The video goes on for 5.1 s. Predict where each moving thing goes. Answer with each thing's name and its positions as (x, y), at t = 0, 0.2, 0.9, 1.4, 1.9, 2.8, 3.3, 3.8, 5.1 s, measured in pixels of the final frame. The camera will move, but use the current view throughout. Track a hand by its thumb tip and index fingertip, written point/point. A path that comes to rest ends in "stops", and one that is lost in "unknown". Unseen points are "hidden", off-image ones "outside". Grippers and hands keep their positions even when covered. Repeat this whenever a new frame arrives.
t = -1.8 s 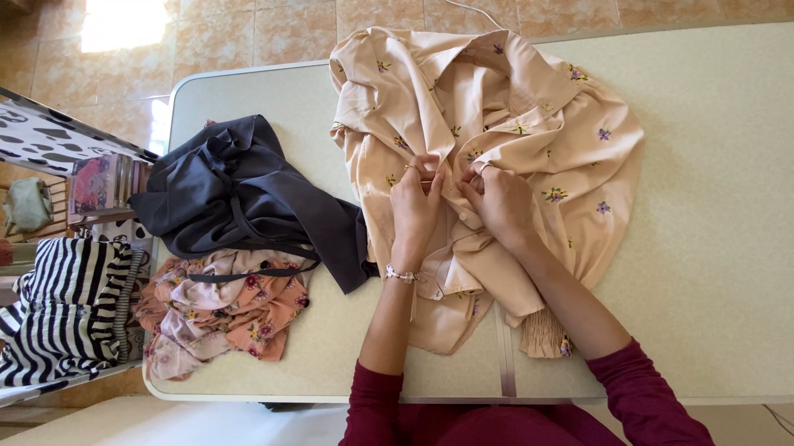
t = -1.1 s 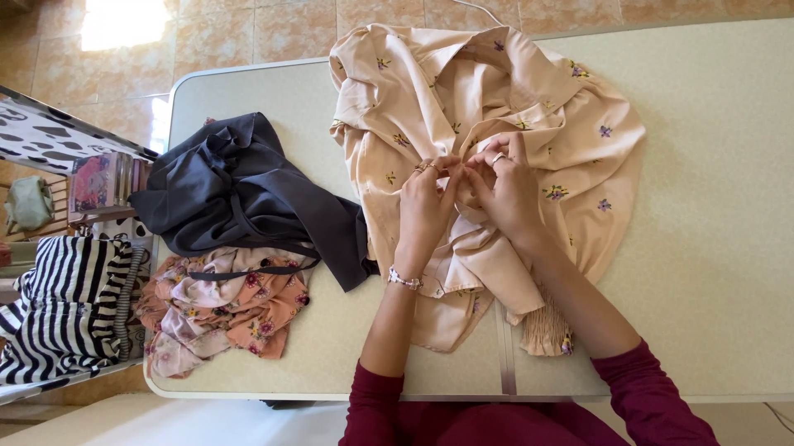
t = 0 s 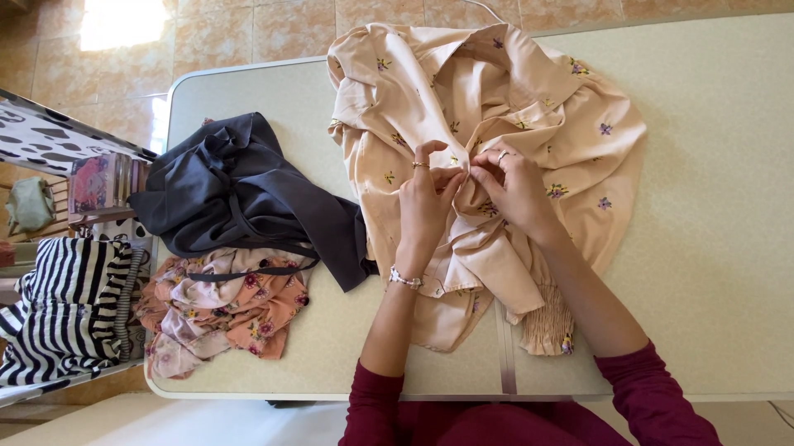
left hand: (463, 172)/(441, 146) (468, 174)/(452, 146) (475, 183)/(472, 154) (445, 163)/(452, 156) (455, 190)/(438, 165) (444, 192)/(439, 175) (438, 169)/(432, 165) (441, 168)/(442, 156) (461, 181)/(444, 156)
right hand: (472, 169)/(474, 161) (468, 166)/(476, 163) (481, 159)/(479, 164) (469, 175)/(475, 174) (475, 228)/(475, 225) (473, 217)/(480, 191) (468, 203)/(476, 196) (466, 202)/(470, 198) (472, 174)/(476, 170)

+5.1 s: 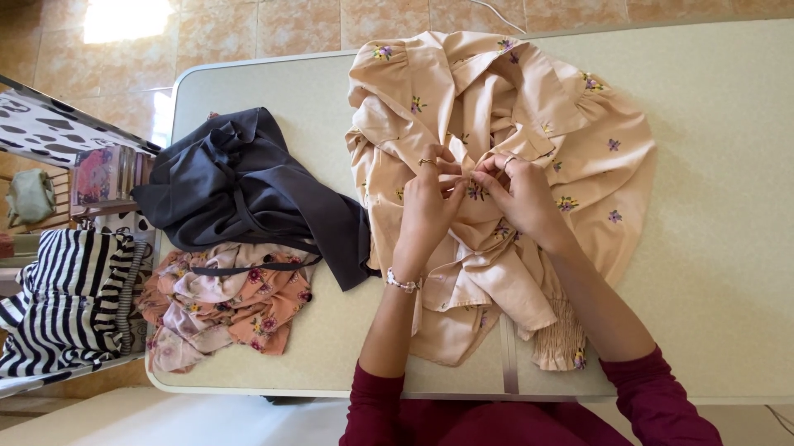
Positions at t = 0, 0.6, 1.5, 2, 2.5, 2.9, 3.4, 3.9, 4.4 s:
left hand: (464, 181)/(448, 156) (471, 180)/(441, 176) (474, 183)/(469, 168) (478, 174)/(477, 163) (471, 172)/(465, 155) (464, 165)/(465, 155) (464, 167)/(463, 148) (469, 168)/(468, 149) (473, 169)/(450, 140)
right hand: (474, 174)/(479, 170) (475, 178)/(474, 179) (479, 174)/(477, 170) (494, 160)/(483, 164) (478, 171)/(477, 159) (476, 167)/(482, 159) (483, 168)/(476, 154) (481, 168)/(480, 158) (482, 169)/(478, 163)

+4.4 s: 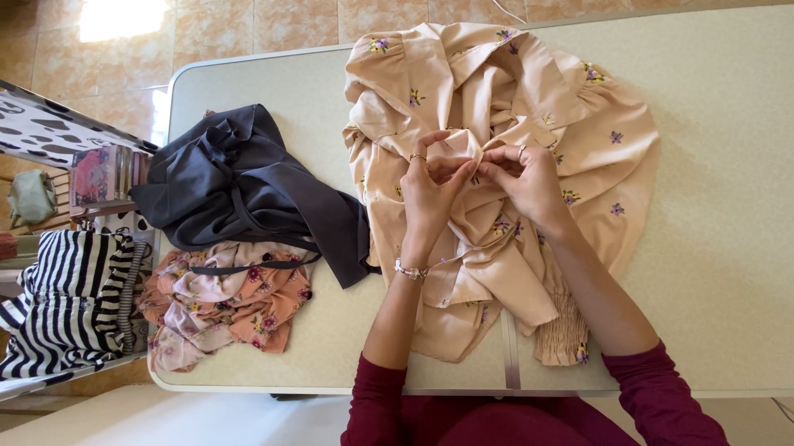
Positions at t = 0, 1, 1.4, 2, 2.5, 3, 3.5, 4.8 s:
peach floral embroidered blouse: (499, 182) (501, 184) (499, 184) (492, 187) (496, 220) (495, 230) stops
left hand: (471, 164)/(448, 135) (486, 178)/(481, 154) (477, 165)/(474, 159) (448, 148)/(441, 121) (437, 194)/(421, 164) (472, 178)/(469, 157) (447, 198)/(443, 193) (438, 159)/(429, 167)
right hand: (481, 164)/(477, 158) (490, 163)/(480, 165) (489, 161)/(482, 164) (506, 142)/(520, 117) (519, 179)/(542, 148) (497, 188)/(544, 165) (518, 189)/(539, 167) (505, 176)/(529, 167)

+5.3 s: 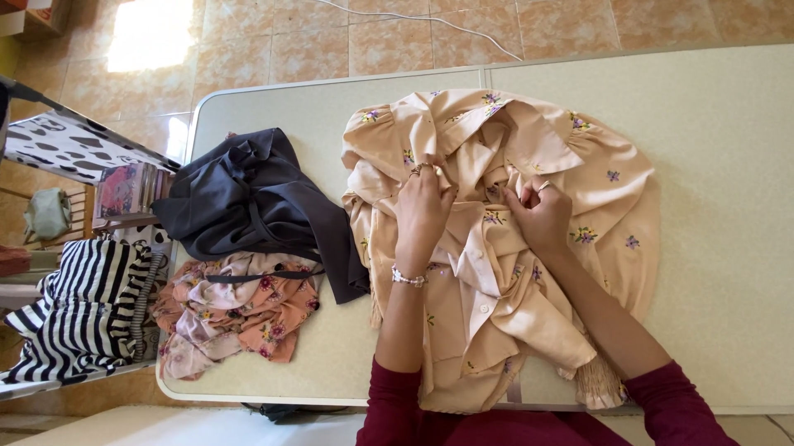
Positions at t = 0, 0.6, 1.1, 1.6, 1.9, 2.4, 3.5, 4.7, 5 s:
left hand: (455, 189)/(438, 180) (423, 162)/(417, 170) (439, 186)/(428, 182) (409, 148)/(417, 148) (428, 154)/(424, 151) (454, 158)/(446, 157) (468, 178)/(470, 167) (472, 174)/(457, 161) (470, 180)/(462, 170)
right hand: (506, 190)/(527, 202) (516, 184)/(529, 185) (539, 175)/(542, 172) (547, 170)/(559, 171) (531, 168)/(537, 163) (501, 166)/(493, 160) (488, 180)/(486, 176) (474, 192)/(479, 193) (474, 193)/(478, 192)

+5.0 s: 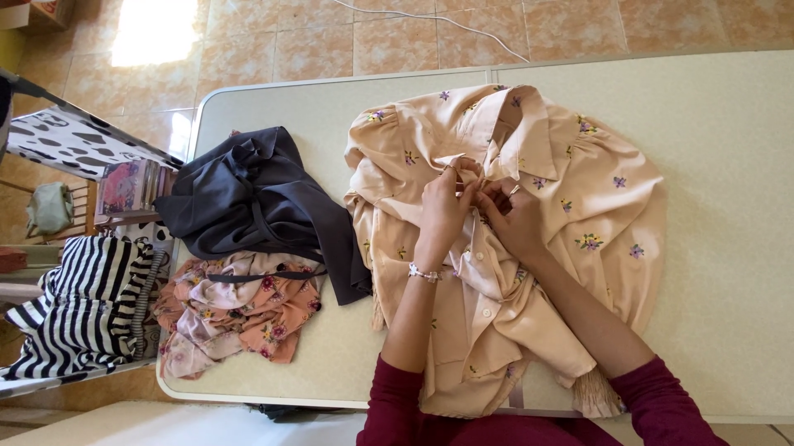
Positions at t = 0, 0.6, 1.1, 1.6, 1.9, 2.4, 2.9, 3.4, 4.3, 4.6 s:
left hand: (476, 181)/(469, 171) (472, 183)/(458, 159) (475, 184)/(467, 166) (460, 169)/(463, 154) (469, 168)/(473, 153) (475, 185)/(478, 168) (478, 179)/(477, 166) (479, 178)/(475, 166) (480, 176)/(474, 162) (477, 171)/(465, 156)
right hand: (481, 194)/(485, 193) (483, 190)/(485, 190) (486, 187)/(489, 187) (497, 176)/(500, 176) (495, 176)/(496, 175) (489, 180)/(492, 182) stops

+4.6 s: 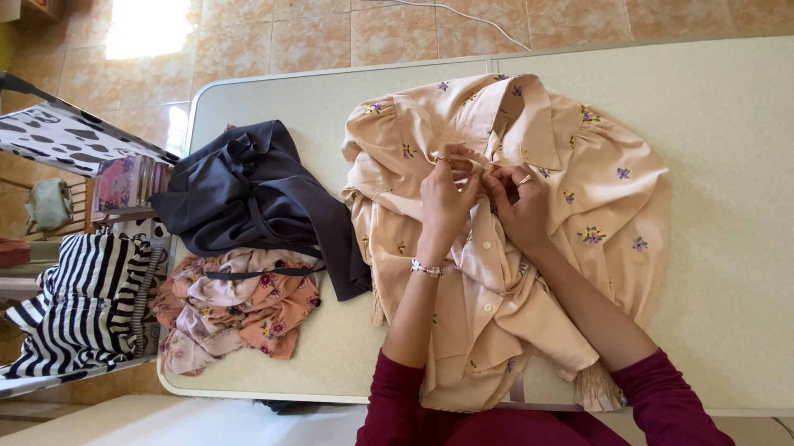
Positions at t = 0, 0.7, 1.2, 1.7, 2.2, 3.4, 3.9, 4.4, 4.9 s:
left hand: (479, 170)/(467, 154) (482, 176)/(468, 151) (482, 169)/(467, 149) (485, 177)/(468, 152) (501, 181)/(484, 159) (502, 184)/(505, 168) (490, 176)/(483, 173) (464, 173)/(461, 141) (475, 155)/(462, 118)
right hand: (489, 177)/(494, 178) (488, 176)/(492, 177) (496, 174)/(496, 176) (491, 178)/(495, 178) (506, 170)/(499, 179) (515, 166)/(500, 172) (502, 176)/(504, 178) (505, 174)/(519, 148) (529, 156)/(537, 94)

